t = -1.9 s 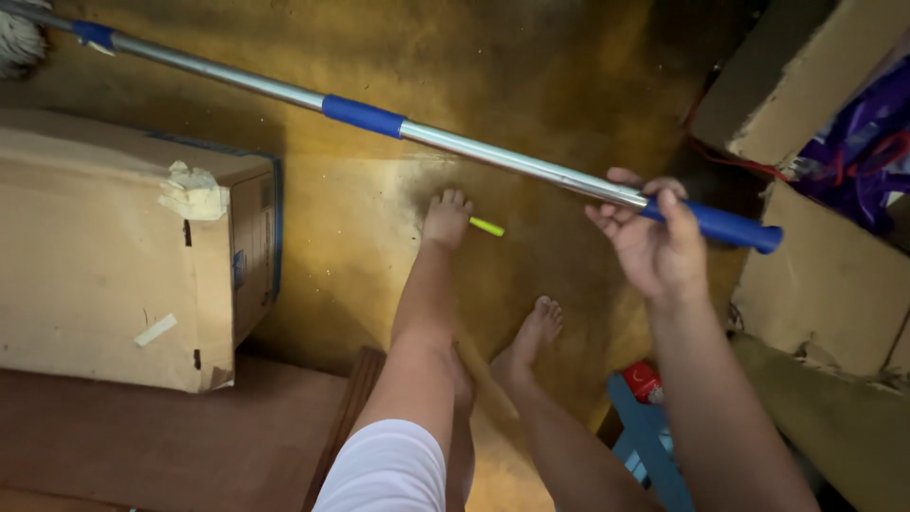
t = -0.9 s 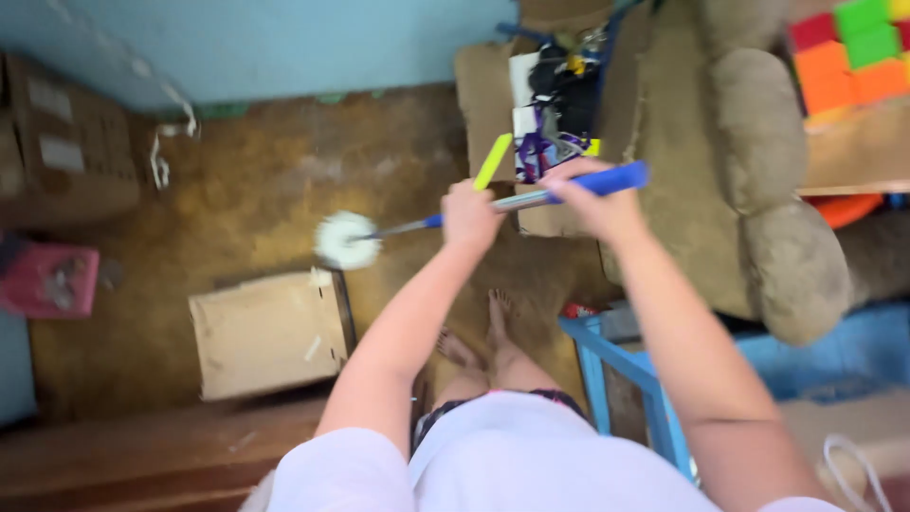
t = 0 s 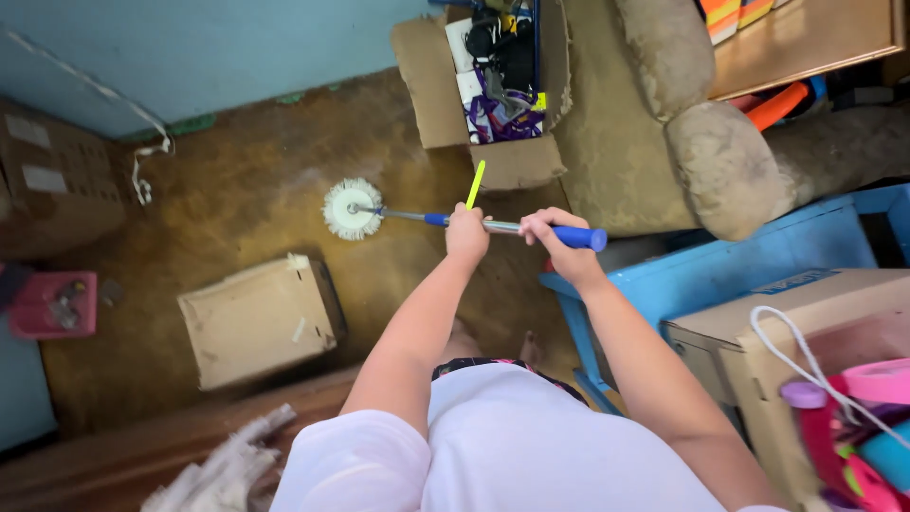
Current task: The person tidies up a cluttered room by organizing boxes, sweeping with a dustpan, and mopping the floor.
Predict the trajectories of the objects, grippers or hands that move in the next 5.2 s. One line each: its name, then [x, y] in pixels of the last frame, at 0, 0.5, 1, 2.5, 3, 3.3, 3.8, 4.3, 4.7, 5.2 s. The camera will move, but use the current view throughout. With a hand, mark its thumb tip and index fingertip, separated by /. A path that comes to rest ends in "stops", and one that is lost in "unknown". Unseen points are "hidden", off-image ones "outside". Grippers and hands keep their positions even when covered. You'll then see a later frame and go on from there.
spin mop with blue and silver handle: [441, 220] [626, 267] [512, 309] [525, 396] [472, 330] [438, 246] [356, 176] [220, 181] [95, 180] [167, 50]
neon yellow pen: [476, 185] [688, 218] [577, 254] [558, 311] [503, 255] [481, 193] [410, 121] [255, 147] [143, 171] [247, 15]
left hand: [491, 221]/[482, 224] [676, 267]/[676, 257] [578, 295]/[570, 294] [569, 347]/[563, 345] [521, 286]/[512, 289] [495, 233]/[484, 234] [424, 166]/[419, 164] [291, 180]/[286, 175] [164, 179]/[167, 180] [257, 39]/[261, 59]
right hand: [535, 223]/[530, 233] [792, 282]/[778, 296] [653, 335]/[648, 346] [658, 407]/[657, 415] [584, 323]/[583, 330] [507, 285]/[510, 292] [409, 162]/[412, 172] [259, 142]/[262, 153] [124, 160]/[123, 159] outside

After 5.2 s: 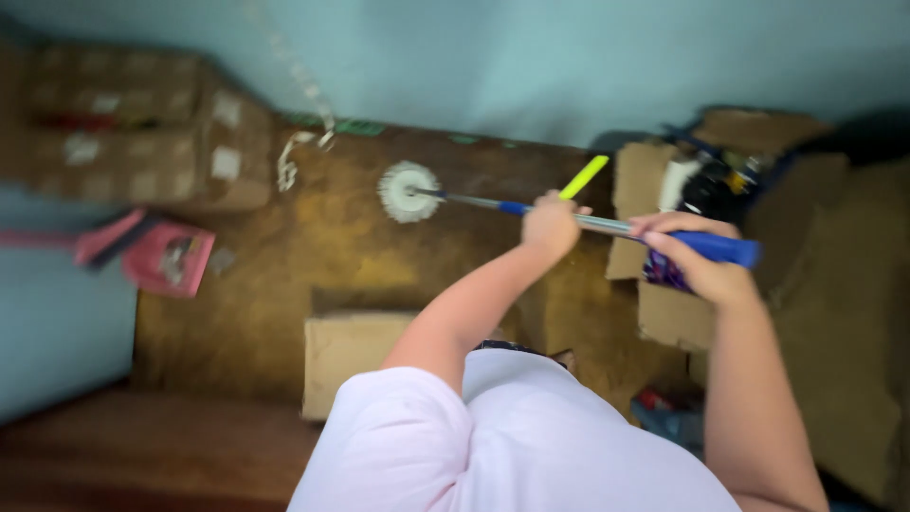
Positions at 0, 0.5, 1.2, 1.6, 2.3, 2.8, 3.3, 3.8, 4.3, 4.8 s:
spin mop with blue and silver handle: [513, 208] [663, 221] [418, 162] [359, 165] [158, 265] [29, 389] outside outside outside outside
neon yellow pen: [583, 178] [764, 239] [472, 119] [383, 96] [127, 252] outside outside outside outside outside
left hand: [587, 209]/[570, 217] [714, 269]/[713, 268] [476, 157]/[469, 160] [407, 133]/[406, 131] [191, 239]/[188, 248] outside/[12, 386] outside outside outside outside
right hand: [650, 239]/[648, 238] [827, 296]/[805, 305] [521, 148]/[518, 159] [426, 75]/[425, 90] [70, 199]/[82, 207] outside outside outside outside outside

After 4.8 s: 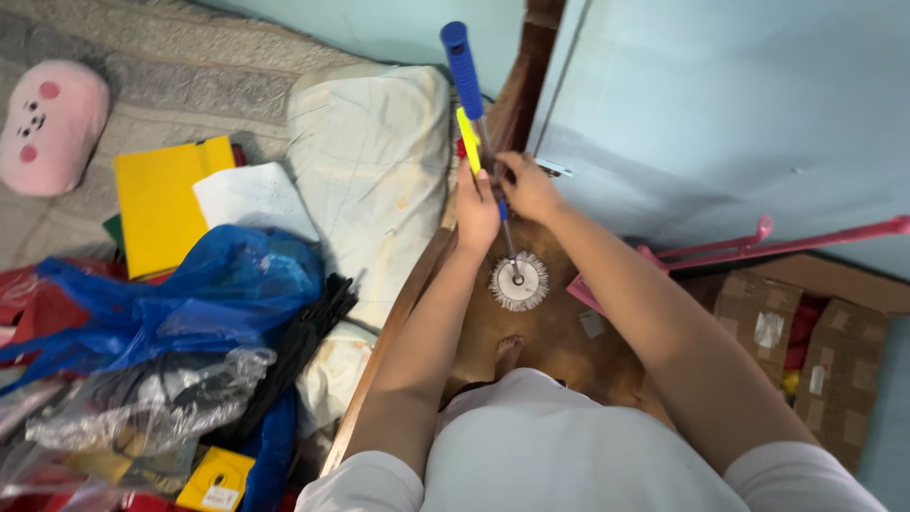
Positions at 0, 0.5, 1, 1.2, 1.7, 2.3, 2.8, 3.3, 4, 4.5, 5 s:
spin mop with blue and silver handle: [499, 196] [522, 161] [499, 173] [499, 173] [499, 173] [499, 173] hidden hidden hidden hidden hidden
neon yellow pen: [468, 141] [366, 202] [355, 214] [355, 214] [355, 214] hidden hidden hidden hidden hidden hidden
left hand: [481, 172]/[472, 153] [381, 226]/[366, 205] [431, 189]/[423, 167] [541, 176]/[539, 159] [762, 345]/[768, 331] outside outside outside outside outside outside
right hand: [498, 176]/[499, 152] [512, 141]/[529, 110] [518, 185]/[532, 156] [577, 204]/[594, 175] [786, 390]/[808, 380] outside outside outside outside outside outside

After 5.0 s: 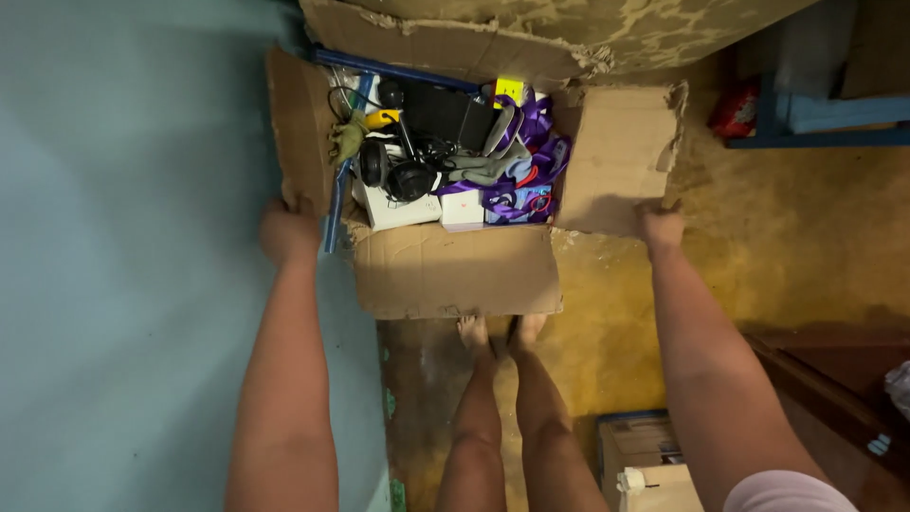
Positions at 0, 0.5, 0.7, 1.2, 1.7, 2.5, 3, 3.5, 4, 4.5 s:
large open cardboard box of clutter: [458, 156] [474, 168] [496, 211] [574, 263] [780, 255] [838, 234] [796, 216] stops
small brown cardboard box with flip lid: hidden hidden [376, 54] [376, 54] [376, 54] [376, 54] [376, 54] [376, 54] [358, 73] [380, 122]
left hand: [306, 195]/[294, 210] [351, 226]/[344, 233] [379, 261]/[374, 276] [495, 317]/[480, 332] [701, 302]/[687, 307] [778, 266]/[739, 270] [564, 238]/[543, 235] [430, 209]/[421, 204] [392, 157]/[376, 147] [401, 144]/[367, 138]
right hand: [640, 203]/[674, 196] [601, 225]/[602, 224] [627, 278]/[632, 285] [729, 309]/[739, 316] outside outside [715, 196]/[738, 168] [476, 154]/[477, 133] [361, 62]/[370, 19] [412, 157]/[412, 147]

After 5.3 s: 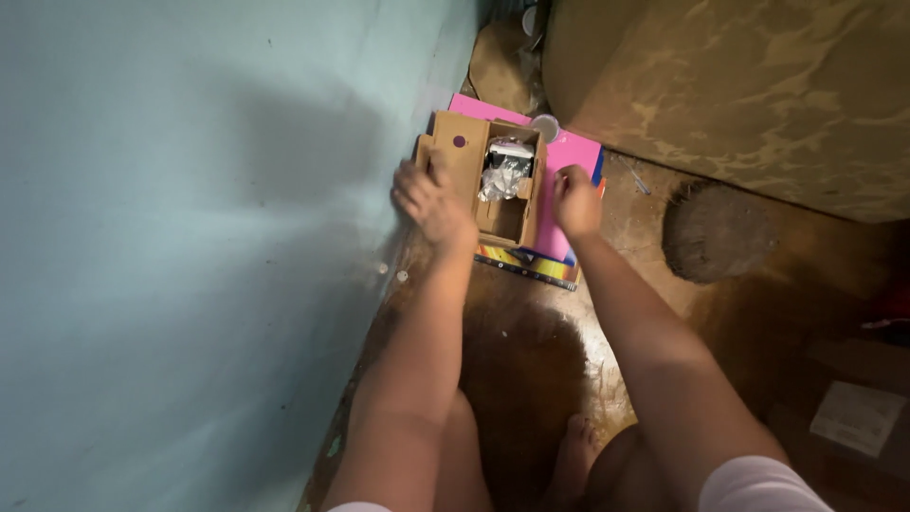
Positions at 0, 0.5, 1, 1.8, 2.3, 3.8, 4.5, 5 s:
small brown cardboard box with flip lid: [500, 185] [500, 160] [498, 159] [507, 167] [510, 174] [491, 140] [511, 107] [515, 95]
round white plastic lid: [546, 128] [535, 108] [536, 133] [509, 172] stops
left hand: [446, 192]/[420, 151] [486, 209]/[489, 180] [472, 156]/[468, 150] [491, 212]/[485, 203] [489, 204]/[483, 193] [502, 196]/[447, 144] [515, 180]/[473, 128] [523, 168]/[476, 120]
right hand: [559, 176]/[561, 173] [539, 132]/[532, 103] [546, 120]/[544, 111] [537, 145]/[533, 144] [522, 172]/[527, 138] [554, 143]/[566, 115] [550, 49]/[550, 38] [551, 17]/outside

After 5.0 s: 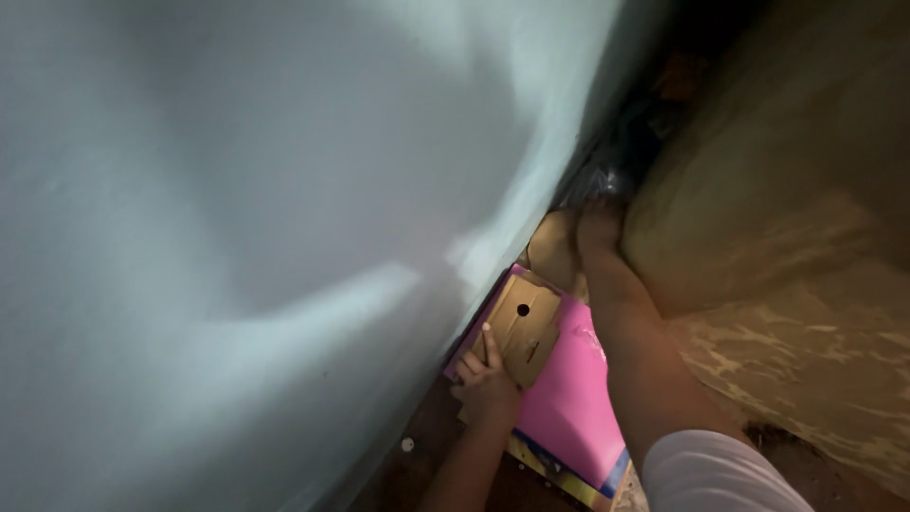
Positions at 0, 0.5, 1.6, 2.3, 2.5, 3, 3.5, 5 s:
small brown cardboard box with flip lid: [519, 330] [517, 332] [526, 371] [526, 373] [524, 372] [525, 377] [518, 358] [485, 332]
round white plastic lid: hidden hidden [647, 426] [615, 411] [516, 400] hidden hidden hidden
round white plastic lid: hidden [571, 312] [582, 371] [582, 371] [579, 377] [500, 482] stops
left hand: [520, 387]/[481, 326] [516, 385]/[481, 329] [497, 386]/[491, 382] [486, 385]/[482, 373] [487, 386]/[480, 376] [485, 411]/[477, 386] [484, 404]/[470, 387] [446, 370]/[446, 371]
right hand: [586, 214]/[595, 196] [570, 304]/[565, 301] [617, 419]/[646, 415] [610, 402]/[612, 388] [575, 360]/[573, 351] [595, 369]/[601, 357] [588, 348]/[592, 325] [646, 396]/[617, 376]

